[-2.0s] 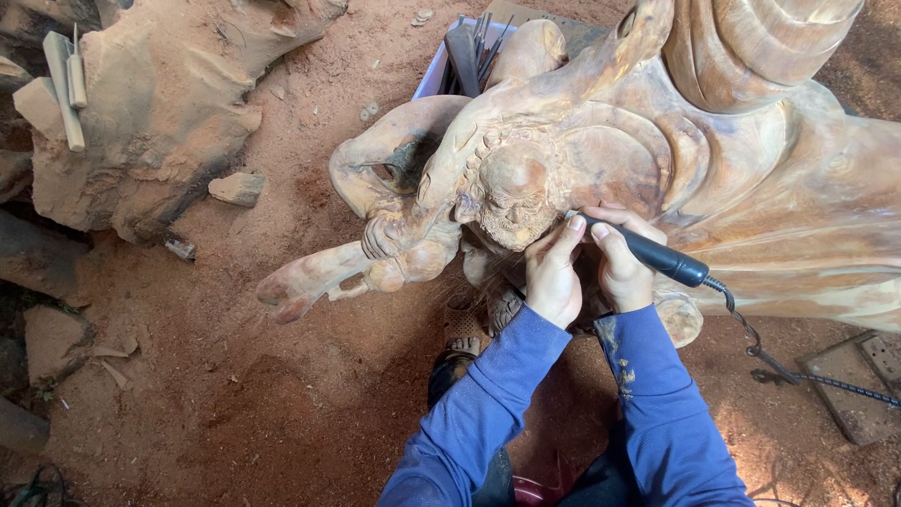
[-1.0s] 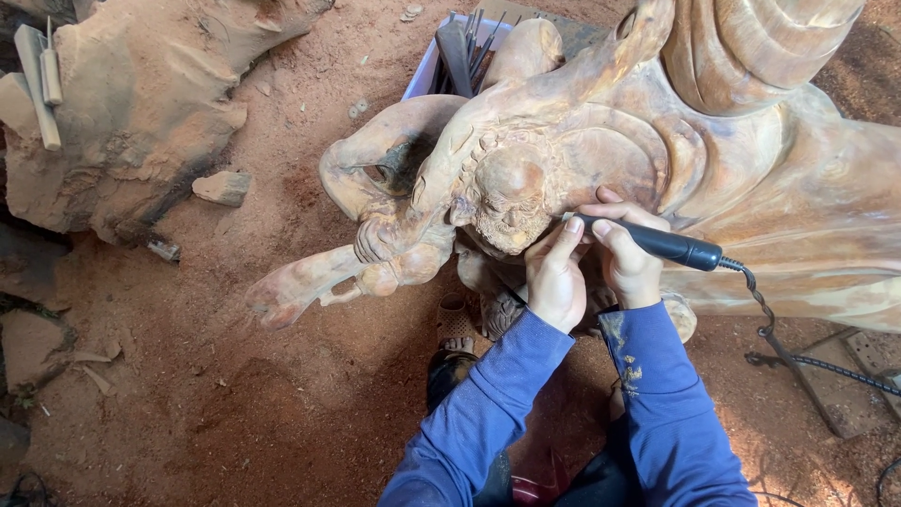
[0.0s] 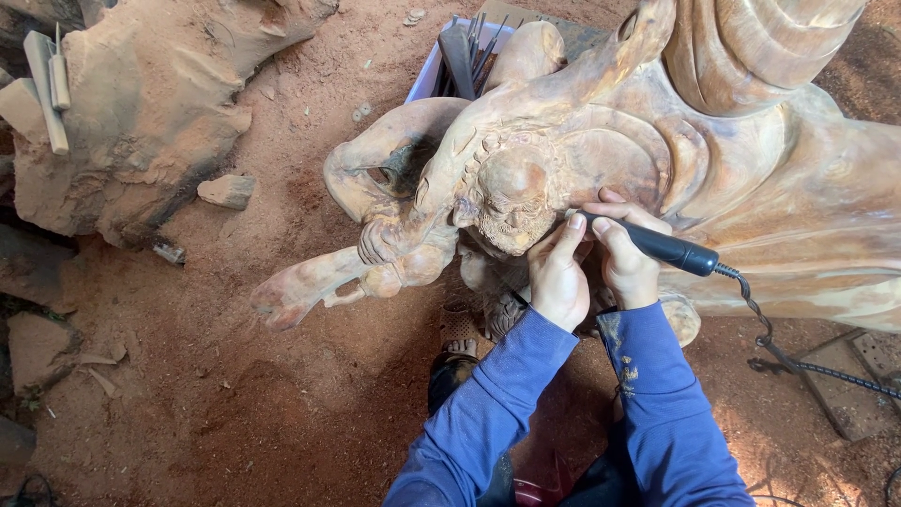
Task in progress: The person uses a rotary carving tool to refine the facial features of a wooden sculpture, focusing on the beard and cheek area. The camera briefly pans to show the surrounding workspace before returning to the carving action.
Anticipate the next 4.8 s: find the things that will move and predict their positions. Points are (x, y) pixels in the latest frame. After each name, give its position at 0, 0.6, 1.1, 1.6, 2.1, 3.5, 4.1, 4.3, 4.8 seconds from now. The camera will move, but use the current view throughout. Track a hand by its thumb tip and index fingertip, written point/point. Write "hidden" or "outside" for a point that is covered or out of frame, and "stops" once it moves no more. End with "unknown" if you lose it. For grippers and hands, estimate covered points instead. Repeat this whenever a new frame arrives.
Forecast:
dark corded rotary carving tool: (653, 244) (651, 248) (610, 355) (636, 336) (587, 319) (548, 312) (545, 321) (548, 314) (541, 321)
left hand: (587, 210)/(594, 212) (585, 212)/(590, 210) (591, 282)/(600, 285) (579, 303)/(581, 295) (551, 259)/(560, 245) (522, 252)/(523, 270) (519, 253)/(515, 274) stops
right hand: (599, 221)/(595, 202) (597, 225)/(591, 204) (571, 324)/(590, 289) (596, 310)/(585, 283) (542, 285)/(549, 257) (506, 266)/(518, 252) (504, 275)/(515, 257) (507, 270)/(517, 252) (501, 273)/(513, 258)

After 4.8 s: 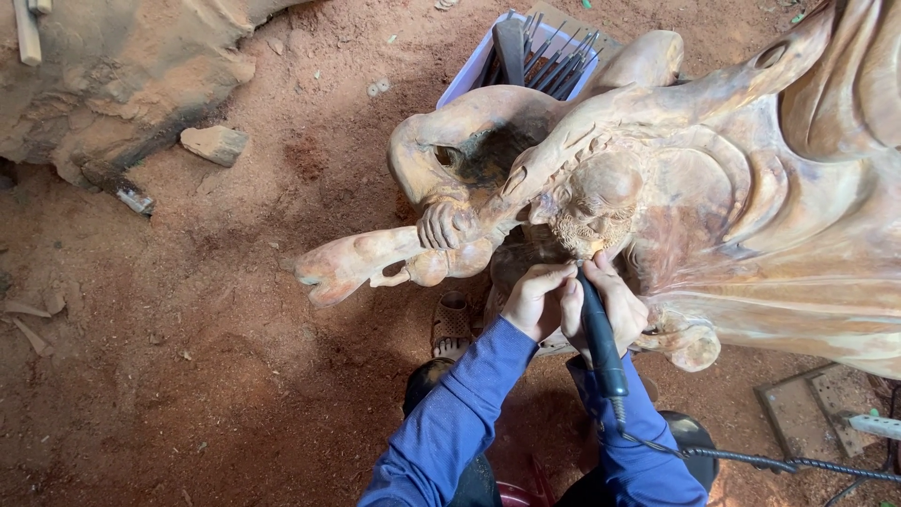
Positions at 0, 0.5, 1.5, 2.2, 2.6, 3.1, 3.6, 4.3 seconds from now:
dark corded rotary carving tool: (600, 334) (598, 335) (576, 331) (589, 336) (609, 335) (604, 332) (625, 336) (626, 333)
left hand: (579, 265)/(574, 286) (576, 266)/(572, 286) (574, 268)/(570, 283) (582, 264)/(572, 283) (591, 267)/(588, 281) (591, 265)/(586, 283) (599, 266)/(598, 281) (598, 267)/(598, 279)
right hand: (572, 281)/(584, 267) (567, 282)/(582, 268) (569, 286)/(593, 263) (575, 288)/(591, 267) (589, 282)/(605, 263) (584, 277)/(601, 262) (603, 278)/(612, 260) (602, 275)/(614, 258)

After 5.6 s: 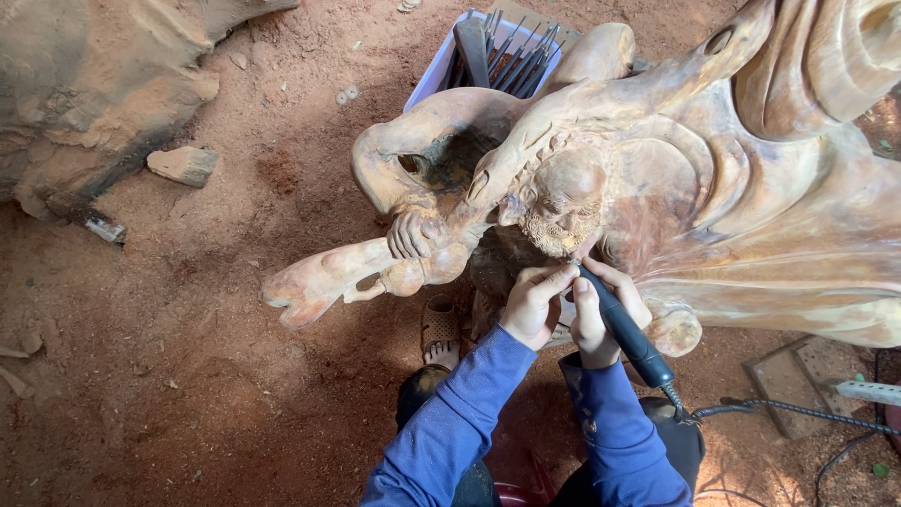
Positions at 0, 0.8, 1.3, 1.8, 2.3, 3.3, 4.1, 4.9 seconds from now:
dark corded rotary carving tool: (622, 327) (567, 335) (568, 335) (554, 339) (566, 343) (561, 340) (581, 340) (599, 339)
left hand: (578, 268)/(582, 278) (554, 266)/(552, 281) (554, 268)/(549, 286) (548, 280)/(545, 294) (554, 281)/(550, 294) (556, 278)/(552, 297) (562, 276)/(560, 294) (567, 275)/(575, 289)
right hand: (585, 273)/(591, 259) (543, 296)/(563, 267) (544, 292)/(559, 266) (539, 299)/(557, 271) (547, 304)/(564, 277) (544, 298)/(565, 270) (556, 300)/(573, 269) (571, 298)/(583, 270)

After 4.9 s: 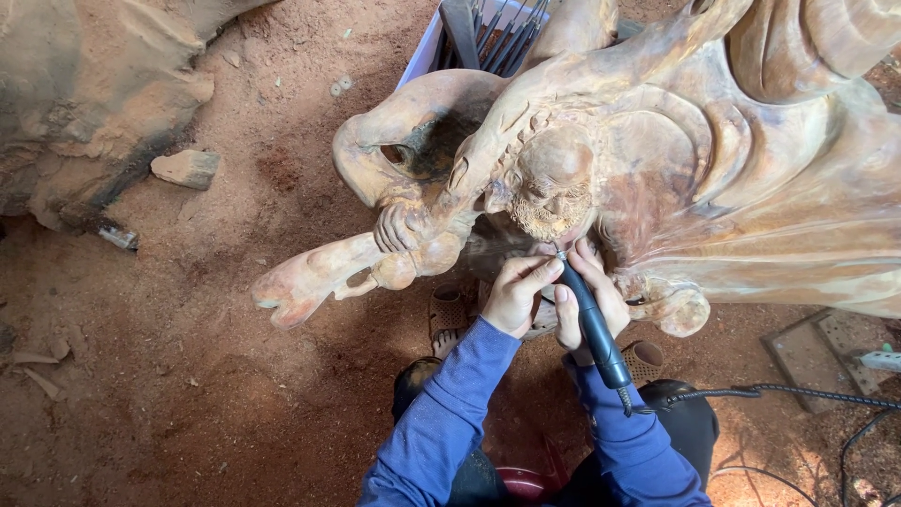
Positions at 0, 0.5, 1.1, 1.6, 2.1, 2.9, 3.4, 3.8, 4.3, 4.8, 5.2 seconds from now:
dark corded rotary carving tool: (594, 325) (621, 309) (646, 300) (639, 298) (646, 294) (642, 292) (646, 292) (650, 297) (647, 293) (645, 293) (653, 294)
left hand: (561, 260)/(569, 275) (578, 258)/(587, 274) (589, 251)/(599, 251) (582, 245)/(592, 245) (582, 249)/(591, 247) (579, 239)/(593, 235) (581, 241)/(595, 234) (590, 245)/(602, 242) (586, 246)/(596, 247) stops
right hand: (562, 284)/(574, 255) (582, 277)/(581, 252) (591, 268)/(591, 244) (582, 264)/(584, 243) (590, 261)/(589, 241) (582, 246)/(589, 233) (586, 245)/(590, 235) (592, 249)/(595, 239) (591, 251)/(593, 237) (588, 250)/(592, 238) (596, 254)/(598, 240)

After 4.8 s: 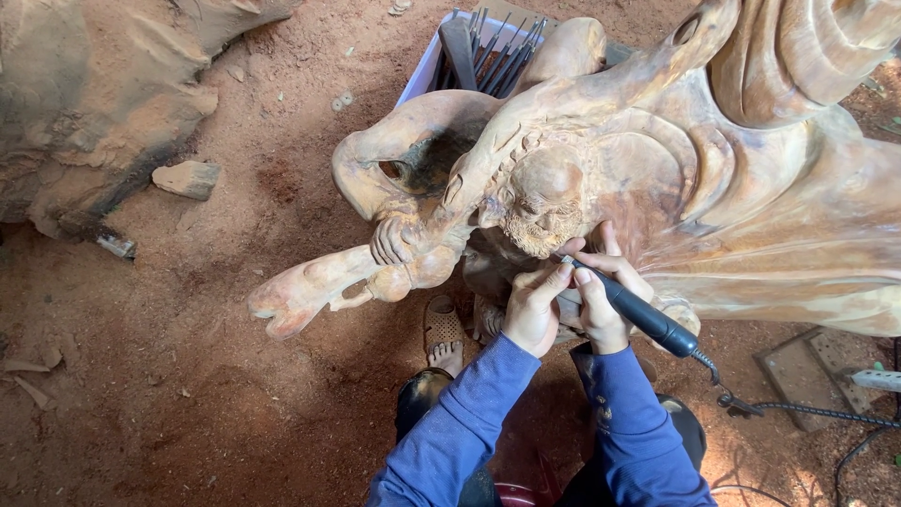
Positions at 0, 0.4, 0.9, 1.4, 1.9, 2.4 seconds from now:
dark corded rotary carving tool: (635, 310) (642, 311) (638, 310) (643, 315) (633, 312) (666, 312)
left hand: (574, 262)/(584, 267) (580, 264)/(591, 268) (575, 262)/(587, 256) (582, 261)/(593, 260) (571, 252)/(584, 265) (592, 268)/(605, 266)
right hand: (579, 267)/(583, 255) (587, 271)/(589, 257) (581, 266)/(585, 255) (587, 265)/(589, 251) (575, 262)/(578, 249) (610, 267)/(612, 254)

